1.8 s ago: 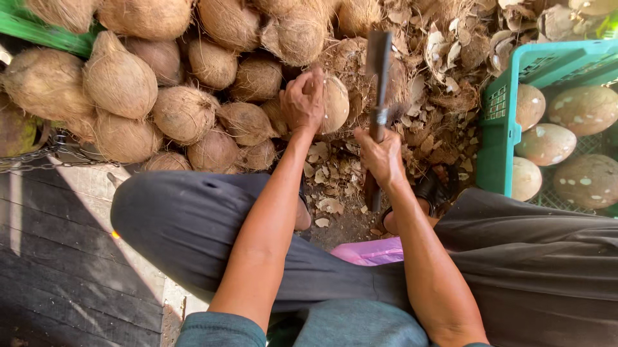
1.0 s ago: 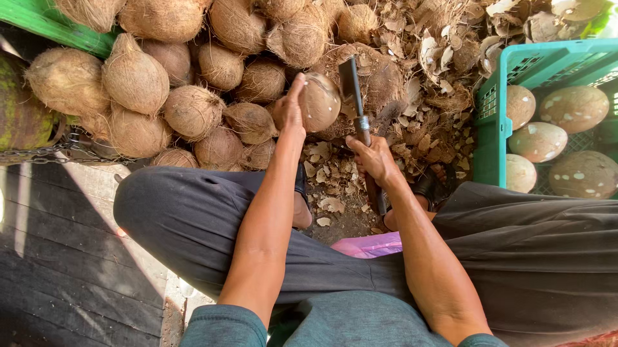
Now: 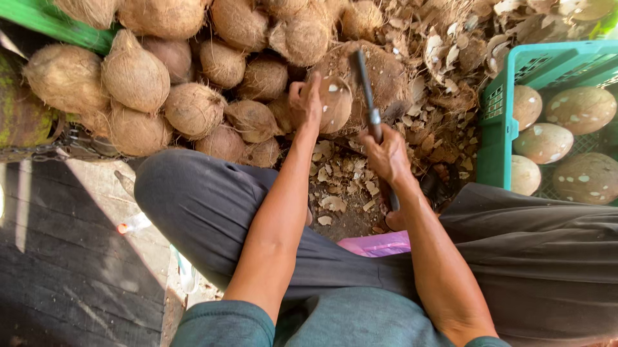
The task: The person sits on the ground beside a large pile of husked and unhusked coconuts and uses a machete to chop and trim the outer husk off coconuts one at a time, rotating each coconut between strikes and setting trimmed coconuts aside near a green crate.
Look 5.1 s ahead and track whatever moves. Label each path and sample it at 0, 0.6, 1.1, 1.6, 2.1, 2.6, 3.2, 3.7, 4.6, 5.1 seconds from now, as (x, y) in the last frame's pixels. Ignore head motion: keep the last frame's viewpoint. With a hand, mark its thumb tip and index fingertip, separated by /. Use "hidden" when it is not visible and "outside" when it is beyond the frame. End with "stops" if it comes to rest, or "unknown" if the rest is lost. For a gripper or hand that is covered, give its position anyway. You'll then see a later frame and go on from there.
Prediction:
machete with wooden handle: (374, 118) (370, 122) (369, 127) (397, 110) (391, 112) (374, 116) (379, 112) (383, 102) (414, 94) (471, 72)
smooth coconut with white spots: (328, 104) (334, 105) (328, 106) (324, 107) (354, 95) (500, 123) (593, 149) stops
hairy brown coconut: hidden hidden outside outside outside outside outside outside (324, 65) (340, 93)
left hand: (314, 72)/(311, 88) (323, 76)/(318, 87) (320, 74)/(316, 81) (319, 83)/(310, 88) (323, 73)/(347, 67) (516, 103)/(495, 91) (527, 117)/(504, 99) (366, 32)/(354, 31) unknown
right hand: (364, 136)/(367, 144) (362, 130)/(369, 144) (358, 137)/(367, 151) (377, 122)/(380, 134) (373, 127)/(374, 133) (355, 126)/(363, 138) (359, 123)/(362, 135) (361, 117)/(366, 128) (395, 110)/(396, 114) (438, 89)/(445, 87)

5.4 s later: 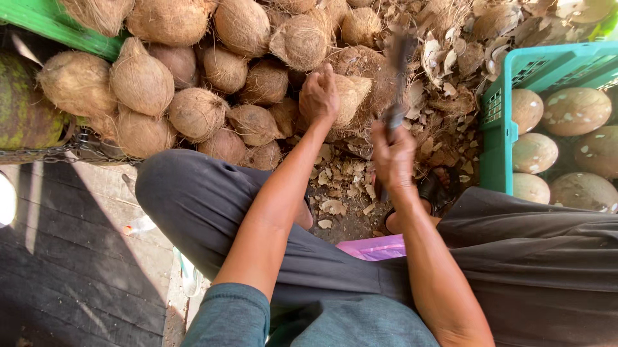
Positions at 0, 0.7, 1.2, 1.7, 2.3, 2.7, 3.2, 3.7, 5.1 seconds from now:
machete with wooden handle: (394, 116) (429, 92) (361, 136) (370, 129) (370, 131) (370, 126) (401, 104) (388, 116) (397, 124)
hairy brown coconut: (340, 98) (339, 102) (316, 105) (331, 107) (325, 88) (293, 100) (334, 104) stops
left hand: (329, 65)/(327, 85) (331, 79)/(326, 92) (307, 81)/(310, 81) (346, 113)/(329, 81) (343, 98)/(312, 69) (305, 104)/(283, 78) (348, 117)/(345, 68) (319, 71)/(317, 80) (320, 85)/(321, 92)
right hand: (372, 128)/(375, 132) (393, 111)/(395, 134) (352, 150)/(360, 160) (368, 141)/(367, 148) (368, 142)/(370, 149) (368, 140)/(369, 147) (383, 122)/(388, 133) (370, 131)/(377, 146) (369, 135)/(374, 150)

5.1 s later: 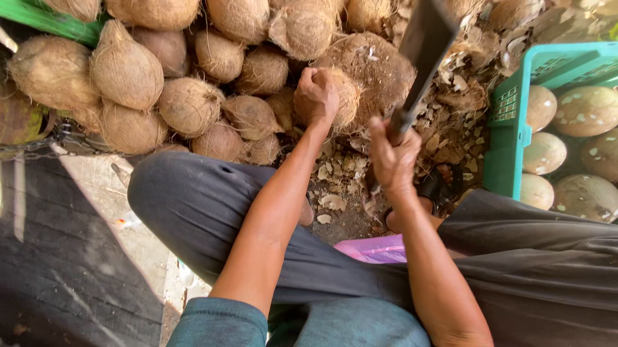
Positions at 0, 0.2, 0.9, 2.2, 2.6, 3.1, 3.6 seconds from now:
machete with wooden handle: (402, 119) (366, 131) (381, 107) (383, 121) (390, 103) (400, 114) (377, 131)
left hand: (321, 73)/(321, 80) (319, 64)/(318, 75) (318, 81)/(317, 80) (331, 72)/(322, 75) (333, 71)/(330, 76) (331, 64)/(331, 80) (324, 67)/(331, 84)
right hand: (372, 130)/(377, 145) (359, 149)/(365, 158) (385, 126)/(395, 107) (450, 101)/(468, 80) (402, 127)/(406, 106) (385, 126)/(389, 132) (368, 137)/(376, 152)

